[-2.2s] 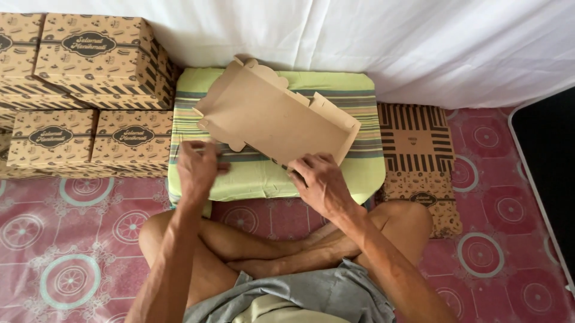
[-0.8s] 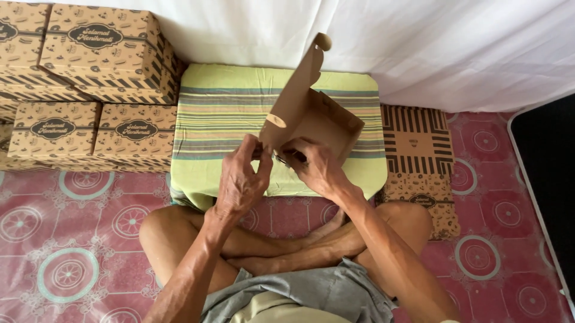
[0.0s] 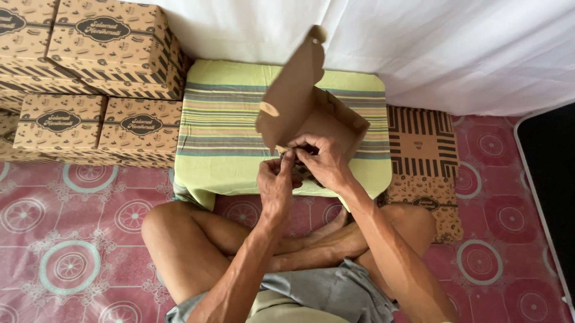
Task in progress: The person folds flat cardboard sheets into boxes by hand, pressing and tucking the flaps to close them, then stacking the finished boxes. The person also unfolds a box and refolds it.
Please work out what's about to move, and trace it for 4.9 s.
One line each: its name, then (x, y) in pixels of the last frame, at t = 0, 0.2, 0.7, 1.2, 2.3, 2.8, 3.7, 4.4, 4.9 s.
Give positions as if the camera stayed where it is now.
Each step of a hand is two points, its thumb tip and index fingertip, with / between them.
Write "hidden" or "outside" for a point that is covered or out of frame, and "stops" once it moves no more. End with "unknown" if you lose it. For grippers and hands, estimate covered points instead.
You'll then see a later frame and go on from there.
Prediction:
brown printed cardboard box with hinged lid: (312, 115) (317, 115) (318, 117) (320, 117) (318, 116) (319, 118) (315, 117) (269, 118) (271, 118)
left hand: (289, 152)/(286, 164) (284, 158)/(287, 168) (285, 159)/(288, 168) (286, 159)/(289, 169) (289, 155)/(287, 165) (285, 156)/(292, 166) (288, 155)/(288, 168) (234, 126)/(225, 142) (313, 127)/(294, 135)
right hand: (296, 153)/(289, 147) (294, 151)/(291, 146) (295, 153)/(288, 149) (295, 152)/(292, 150) (289, 149)/(287, 150) (292, 153)/(289, 154) (299, 151)/(300, 144) (305, 166)/(310, 163) (300, 168)/(309, 159)

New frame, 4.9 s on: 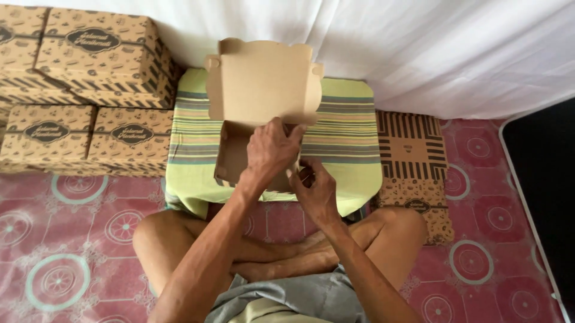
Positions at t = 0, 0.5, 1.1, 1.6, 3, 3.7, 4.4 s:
brown printed cardboard box with hinged lid: (261, 123) (259, 128) (253, 128) (254, 127) (253, 127) (248, 126) (253, 123)
left hand: (303, 130)/(284, 139) (292, 142)/(290, 144) (286, 141)/(282, 144) (287, 144)/(286, 143) (284, 140)/(285, 141) (274, 141)/(276, 144) (257, 140)/(253, 147)
right hand: (292, 172)/(300, 162) (301, 153)/(303, 150) (303, 142)/(300, 143) (295, 141)/(300, 144) (291, 142)/(295, 145) (299, 144)/(292, 146) (285, 141)/(295, 159)

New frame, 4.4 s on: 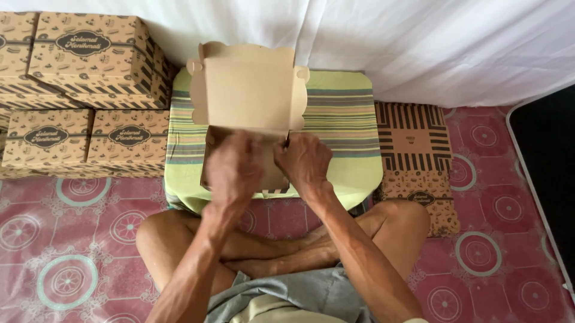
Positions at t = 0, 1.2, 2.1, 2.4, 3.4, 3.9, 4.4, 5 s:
brown printed cardboard box with hinged lid: (249, 126) (261, 129) (264, 130) (263, 133) (259, 139) (259, 138) (260, 140) (259, 143)
left hand: (253, 142)/(250, 150) (226, 153)/(222, 161) (186, 108)/(204, 100) (160, 89)/(194, 79) (205, 105)/(215, 97) (202, 104)/(188, 76) (227, 106)/(229, 111) (215, 111)/(207, 93)
right hand: (282, 142)/(293, 160) (299, 139)/(307, 149) (304, 138)/(314, 147) (300, 136)/(313, 149) (328, 89)/(333, 73) (315, 89)/(303, 81) (309, 91)/(301, 88) (279, 114)/(276, 94)

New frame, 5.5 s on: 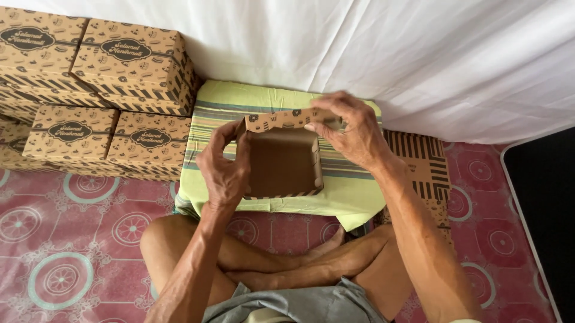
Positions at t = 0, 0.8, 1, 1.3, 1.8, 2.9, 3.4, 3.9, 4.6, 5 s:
brown printed cardboard box with hinged lid: (283, 151) (293, 157) (294, 153) (303, 149) (311, 126) (315, 124) (316, 126) (317, 128) (314, 123) (314, 123)
left hand: (248, 135)/(241, 122) (261, 143)/(261, 129) (261, 146)/(261, 131) (266, 144)/(269, 134) (275, 137)/(276, 132) (282, 131)/(282, 132) (283, 132)/(284, 133) (282, 132)/(283, 134) (284, 134)/(283, 136) (285, 137)/(284, 136)
right hand: (311, 124)/(310, 102) (258, 139)/(267, 138) (268, 137)/(272, 145) (281, 134)/(284, 142) (292, 129)/(291, 135) (293, 129)/(293, 133) (291, 131)/(293, 134) (295, 132)/(293, 135) (296, 133)/(296, 132) (291, 136)/(293, 140)

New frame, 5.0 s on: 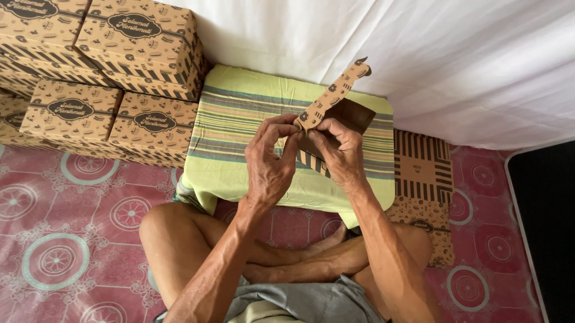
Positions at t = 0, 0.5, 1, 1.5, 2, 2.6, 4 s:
brown printed cardboard box with hinged lid: (331, 120) (337, 125) (321, 150) (322, 150) (323, 147) (323, 150) (298, 147)
left hand: (299, 132)/(299, 132) (308, 144)/(300, 134) (288, 126)/(287, 107) (287, 121)/(284, 123) (282, 119)/(279, 116) (289, 116)/(284, 119) (267, 94)/(259, 94)
right hand: (304, 132)/(306, 136) (307, 130)/(311, 135) (292, 121)/(291, 123) (289, 121)/(290, 123) (289, 118)/(290, 120) (300, 122)/(298, 121) (355, 137)/(365, 131)

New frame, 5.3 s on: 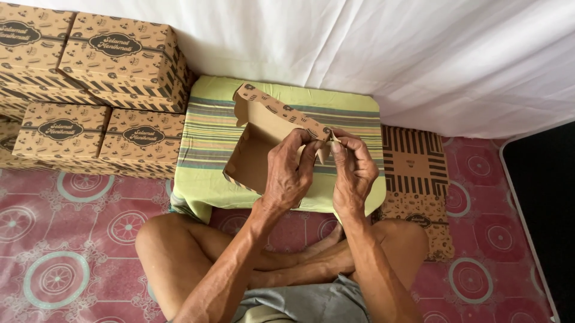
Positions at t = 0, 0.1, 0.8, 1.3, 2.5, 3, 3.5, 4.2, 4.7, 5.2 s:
left hand: (317, 143)/(319, 146) (316, 145)/(316, 148) (311, 147)/(311, 151) (314, 150)/(312, 153) (304, 153)/(305, 151) (310, 149)/(307, 150) (309, 146)/(308, 149) (310, 145)/(307, 144) (318, 148)/(315, 155) (309, 143)/(308, 151)
right hand: (338, 144)/(335, 142) (333, 145)/(329, 143) (324, 148)/(325, 148) (329, 146)/(326, 147) (319, 152)/(316, 146) (317, 153)/(315, 147) (317, 164)/(321, 148) (318, 164)/(318, 147) (335, 161)/(336, 139) (312, 178)/(313, 155)

